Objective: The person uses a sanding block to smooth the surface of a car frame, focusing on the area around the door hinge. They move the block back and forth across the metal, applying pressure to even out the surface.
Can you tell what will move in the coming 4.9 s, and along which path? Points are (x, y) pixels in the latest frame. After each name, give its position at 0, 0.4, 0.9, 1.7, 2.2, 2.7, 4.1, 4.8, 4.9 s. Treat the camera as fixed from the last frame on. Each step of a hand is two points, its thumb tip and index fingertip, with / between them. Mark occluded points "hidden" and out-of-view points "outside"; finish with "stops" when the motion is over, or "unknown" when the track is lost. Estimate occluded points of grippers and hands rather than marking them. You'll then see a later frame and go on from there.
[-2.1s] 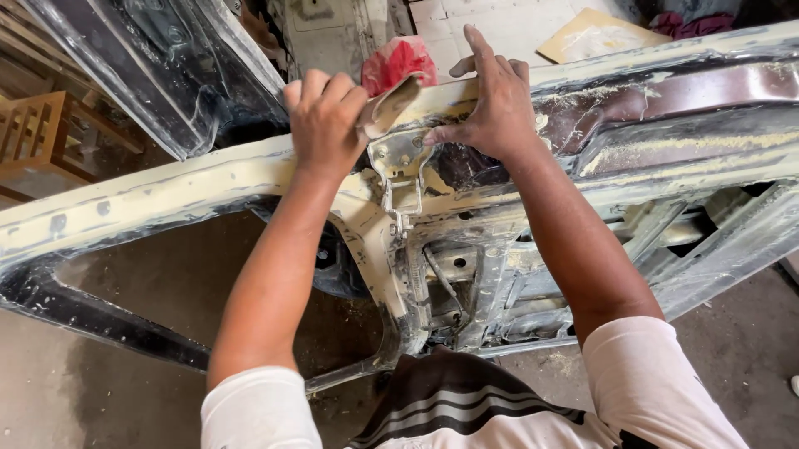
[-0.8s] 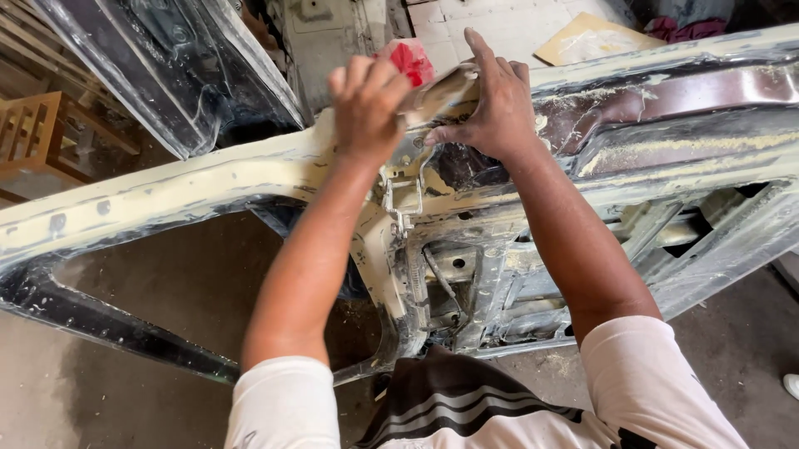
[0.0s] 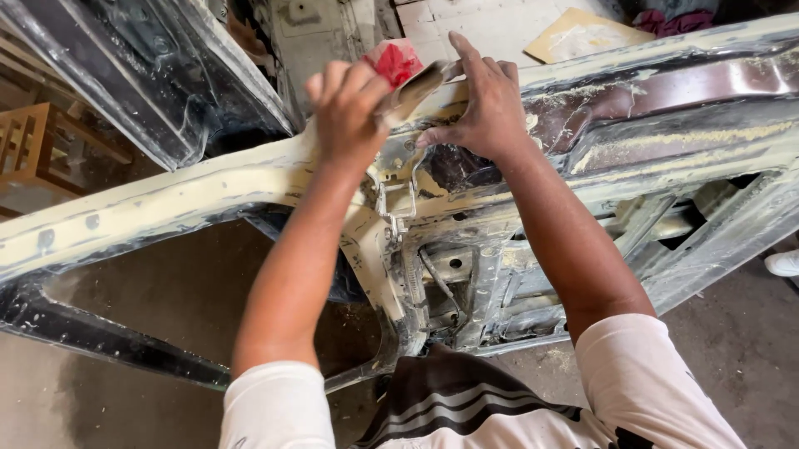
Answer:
folded maroon sandpaper (sanding block): (415, 92) (420, 103) (425, 101) (416, 96) (389, 84) (429, 91) (394, 90) (443, 88) (453, 88)
left hand: (384, 87)/(384, 91) (405, 88)/(389, 93) (389, 91)/(391, 92) (379, 95)/(381, 95) (370, 85)/(366, 94) (405, 91)/(398, 84) (288, 142)/(234, 122) (296, 141)/(269, 139) (290, 143)/(264, 140)
right hand: (421, 151)/(454, 33) (421, 148)/(454, 30) (416, 152)/(441, 51) (409, 139)/(441, 53) (410, 134)/(450, 35) (410, 133)/(456, 32) (390, 111)/(389, 92) (443, 113)/(444, 93) (452, 111)/(458, 91)

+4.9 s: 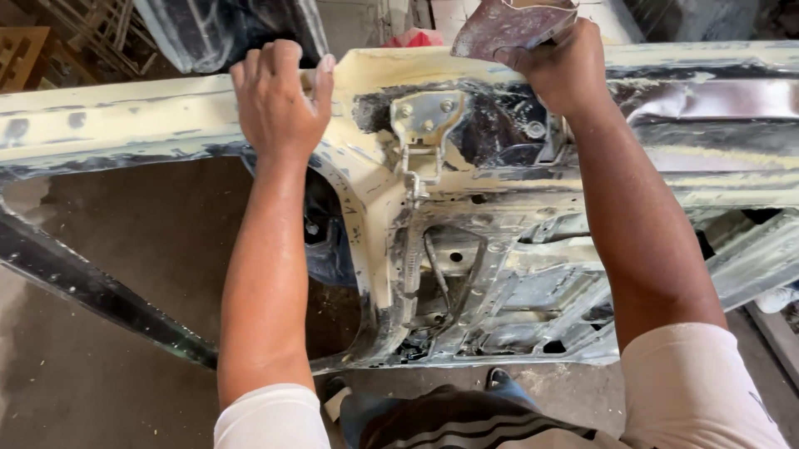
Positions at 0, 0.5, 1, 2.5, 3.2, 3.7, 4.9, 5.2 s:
folded maroon sandpaper (sanding block): (512, 27) (412, 26) (458, 10) (408, 3) (462, 19) (422, 9) (482, 16) (411, 10)
right hand: (505, 54)/(517, 31) (417, 41)/(412, 21) (448, 29)/(441, 2) (421, 41)/(449, 18) (446, 41)/(462, 15) (423, 34)/(449, 14) (471, 45)/(483, 7) (418, 37)/(440, 7)

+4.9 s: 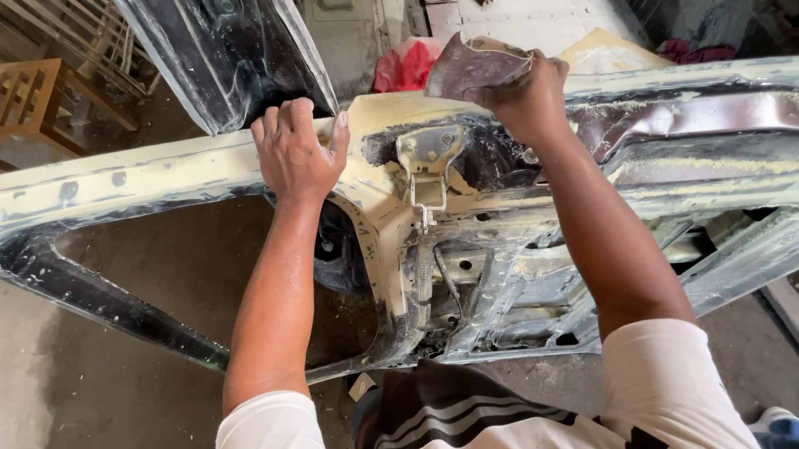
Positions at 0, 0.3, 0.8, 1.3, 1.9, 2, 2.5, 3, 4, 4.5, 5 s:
folded maroon sandpaper (sanding block): (477, 70) (413, 63) (432, 70) (458, 80) (442, 101) (417, 103) (462, 126) (466, 134) (413, 126) (437, 133) (481, 115)
left hand: (341, 116)/(310, 107) (341, 115)/(312, 108) (339, 116)/(309, 108) (342, 117)/(311, 107) (343, 113)/(312, 105) (342, 114)/(313, 105) (339, 114)/(311, 105) (341, 112)/(311, 107) (341, 114)/(311, 105) (391, 135)/(370, 80) (393, 128)/(371, 66)
right hand: (467, 95)/(478, 62) (419, 87)/(439, 60) (444, 91)/(469, 52) (462, 87)/(461, 75) (447, 104)/(447, 93) (439, 106)/(437, 93) (449, 114)/(457, 102) (467, 132)/(461, 107) (427, 123)/(419, 97) (442, 122)/(437, 100) (469, 114)/(477, 94)

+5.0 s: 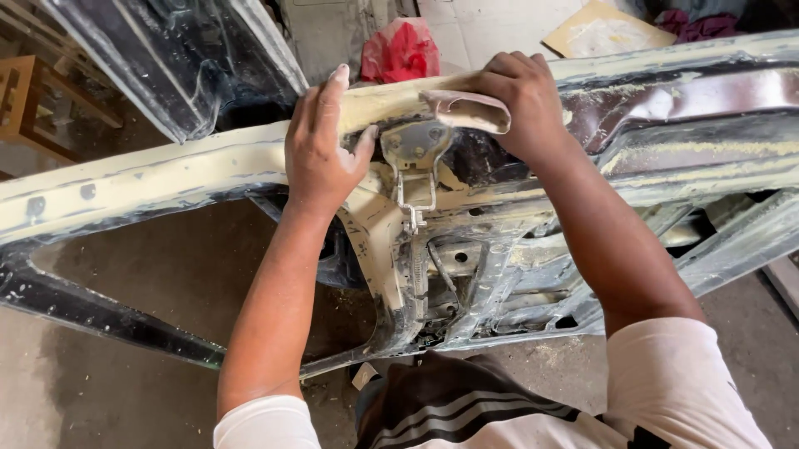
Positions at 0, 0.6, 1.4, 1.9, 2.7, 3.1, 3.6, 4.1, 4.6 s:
folded maroon sandpaper (sanding block): (467, 111) (389, 123) (381, 124) (424, 102) (442, 99) (438, 95) (398, 109) (452, 112) (413, 114)
left hand: (375, 129)/(345, 66) (380, 123)/(351, 58) (389, 129)/(349, 57) (396, 100)/(395, 100) (427, 90)/(411, 98) (414, 84)/(409, 95) (396, 92)/(384, 95) (419, 91)/(419, 97) (419, 103)/(401, 102)
right hand: (454, 110)/(462, 89) (402, 116)/(397, 99) (393, 123)/(388, 100) (446, 121)/(458, 54) (471, 134)/(503, 65) (471, 134)/(504, 65) (470, 136)/(506, 67) (476, 131)/(506, 70) (470, 133)/(507, 74)

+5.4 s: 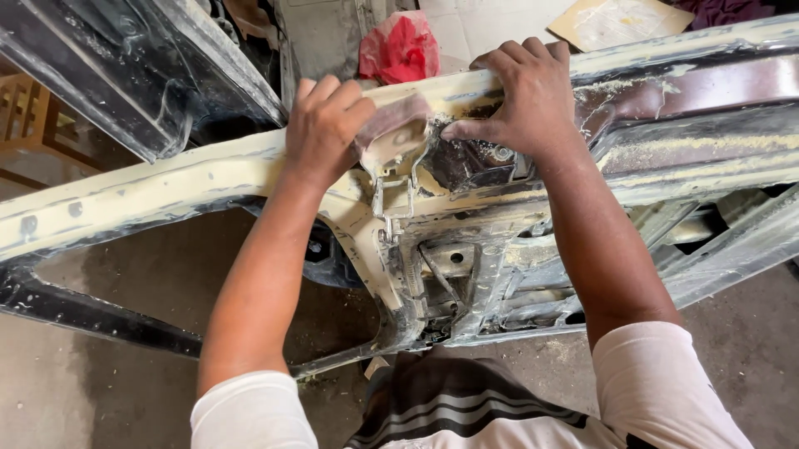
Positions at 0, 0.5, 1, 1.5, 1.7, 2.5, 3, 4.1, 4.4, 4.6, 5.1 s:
folded maroon sandpaper (sanding block): (393, 130) (438, 120) (409, 122) (399, 124) (419, 112) (391, 119) (403, 120) (399, 133) (384, 128) (439, 119) (407, 123)
left hand: (384, 101)/(377, 106) (408, 94)/(402, 103) (379, 95)/(373, 106) (383, 102)/(371, 106) (389, 93)/(384, 97) (372, 99)/(361, 107) (384, 106)/(376, 106) (383, 103)/(373, 110) (374, 113)/(367, 113) (410, 102)/(399, 103) (383, 101)/(379, 110)
right hand: (447, 143)/(482, 69) (458, 136)/(486, 66) (450, 137)/(484, 64) (451, 139)/(487, 70) (460, 129)/(482, 65) (450, 142)/(483, 52) (430, 156)/(459, 37) (434, 152)/(465, 33) (433, 147)/(473, 27) (435, 148)/(469, 33) (436, 143)/(476, 26)

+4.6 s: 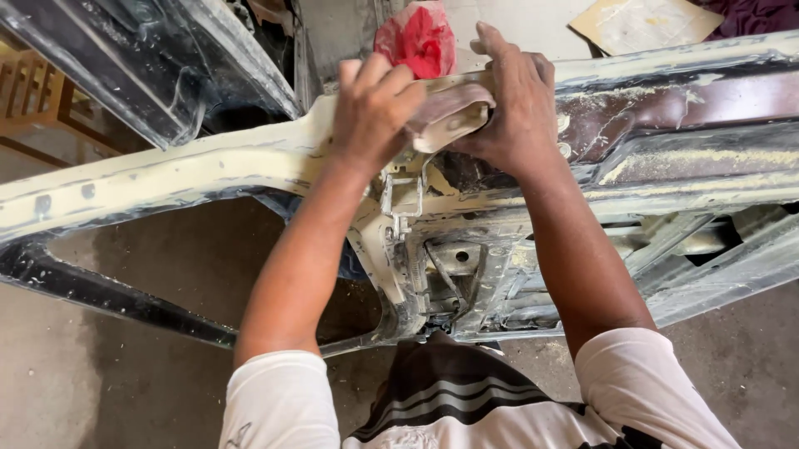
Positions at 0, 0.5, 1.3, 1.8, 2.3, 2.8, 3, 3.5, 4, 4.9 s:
folded maroon sandpaper (sanding block): (449, 115) (417, 118) (318, 108) (352, 87) (423, 100) (490, 96) (416, 108) (369, 102) (407, 99) (421, 104)
left hand: (421, 96)/(410, 97) (394, 94)/(389, 103) (338, 95)/(312, 106) (358, 82)/(354, 75) (425, 88)/(399, 93) (466, 82)/(447, 83) (416, 88)/(406, 88) (384, 99)/(357, 101) (392, 91)/(381, 99) (392, 87)/(381, 89)
right hand: (444, 144)/(485, 28) (445, 139)/(492, 22) (370, 147)/(367, 113) (423, 154)/(446, 96) (495, 101)/(550, 46) (496, 115)/(539, 52) (485, 122)/(540, 47) (489, 120)/(541, 51) (492, 115)/(537, 56) (434, 130)/(460, 26)

